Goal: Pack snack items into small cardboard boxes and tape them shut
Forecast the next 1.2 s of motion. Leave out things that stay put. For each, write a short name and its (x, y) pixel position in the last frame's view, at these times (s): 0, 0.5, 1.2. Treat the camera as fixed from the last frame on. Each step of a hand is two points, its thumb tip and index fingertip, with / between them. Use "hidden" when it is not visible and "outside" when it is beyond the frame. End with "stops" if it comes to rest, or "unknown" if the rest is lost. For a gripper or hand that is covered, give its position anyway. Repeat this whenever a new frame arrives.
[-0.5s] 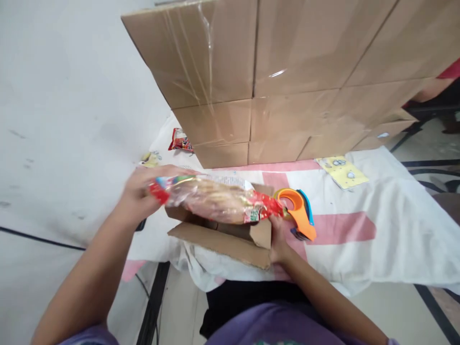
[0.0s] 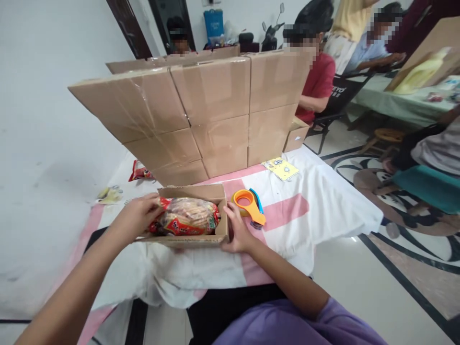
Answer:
clear and red snack bag: (187, 217) (134, 203) (162, 192)
left hand: (164, 206)/(163, 212) (93, 225)/(97, 224) (126, 214)/(128, 210)
right hand: (218, 246)/(221, 207) (205, 226)/(196, 218) (223, 204)/(217, 209)

